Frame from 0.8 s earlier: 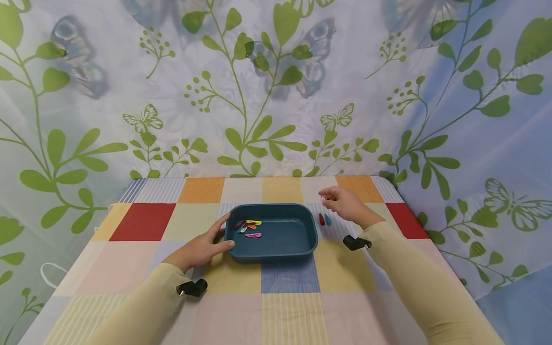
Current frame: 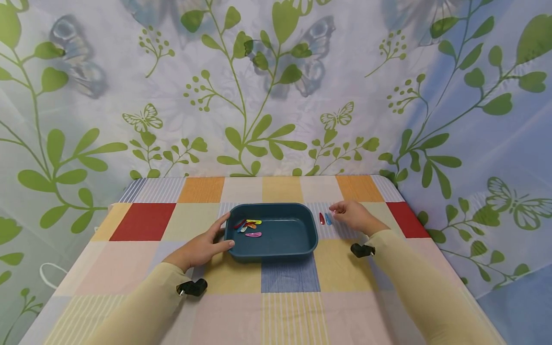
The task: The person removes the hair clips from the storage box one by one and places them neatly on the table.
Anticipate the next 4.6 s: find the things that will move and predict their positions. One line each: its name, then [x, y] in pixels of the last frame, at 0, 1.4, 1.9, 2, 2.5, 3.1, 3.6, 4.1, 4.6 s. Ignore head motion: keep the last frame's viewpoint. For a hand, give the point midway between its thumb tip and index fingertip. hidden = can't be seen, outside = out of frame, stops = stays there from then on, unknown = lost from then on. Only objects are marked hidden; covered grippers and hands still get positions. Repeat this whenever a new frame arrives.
right hand: [336, 213] [336, 219] [336, 219] [336, 219] [337, 219] [337, 219] [337, 219] [337, 216] [323, 203]

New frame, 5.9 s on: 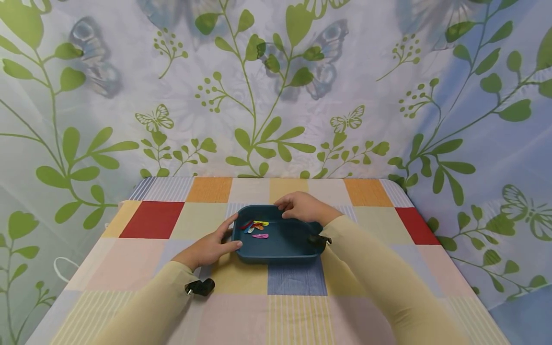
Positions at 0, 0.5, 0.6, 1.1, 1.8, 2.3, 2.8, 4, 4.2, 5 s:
right hand: [282, 211] [273, 216] [272, 218] [265, 226] [262, 234] [262, 236] [261, 237] stops

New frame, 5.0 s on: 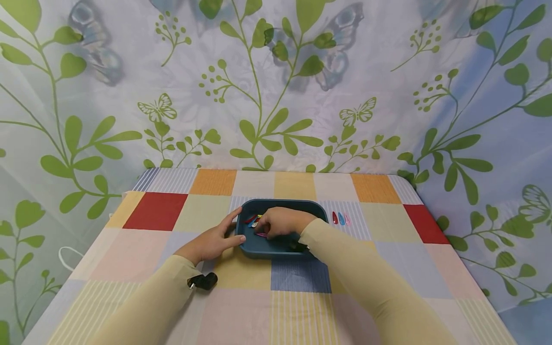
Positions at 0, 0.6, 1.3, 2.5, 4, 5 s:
hot pink hair clip: [260, 234] [260, 235] [260, 238] [273, 212] [330, 196] [356, 211]
right hand: [264, 236] [264, 238] [265, 240] [279, 216] [336, 197] [360, 213]

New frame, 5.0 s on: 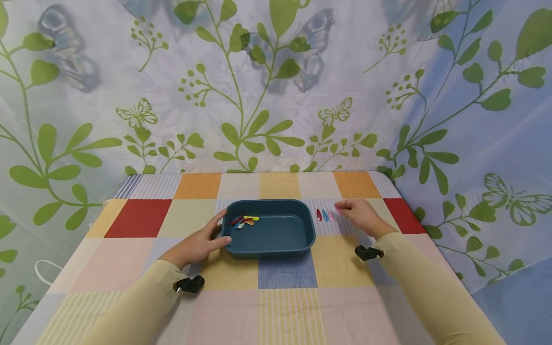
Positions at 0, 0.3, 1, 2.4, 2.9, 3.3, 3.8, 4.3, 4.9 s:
right hand: [342, 208] [341, 214] [339, 216] [340, 215] [340, 215] [336, 204] [291, 199] [263, 207] [250, 217]

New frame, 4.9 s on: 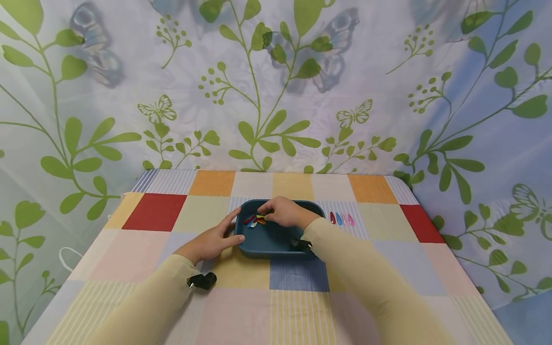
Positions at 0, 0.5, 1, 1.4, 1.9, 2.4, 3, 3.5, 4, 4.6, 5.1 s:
yellow hair clip: [261, 217] [262, 219] [265, 221] [266, 220] [267, 222] [268, 222] [269, 223] [272, 222] [281, 215] [318, 198] [350, 204]
right hand: [264, 216] [265, 222] [269, 221] [270, 223] [267, 225] [269, 225] [270, 228] [274, 221] [282, 215] [319, 196] [353, 204]

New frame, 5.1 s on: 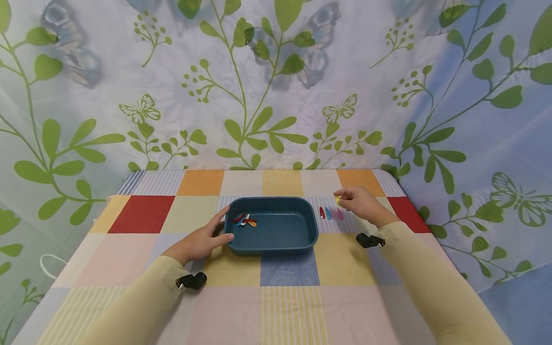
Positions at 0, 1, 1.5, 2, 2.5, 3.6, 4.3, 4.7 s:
yellow hair clip: [338, 199] [346, 212] stops
right hand: [341, 198] [350, 212] stops

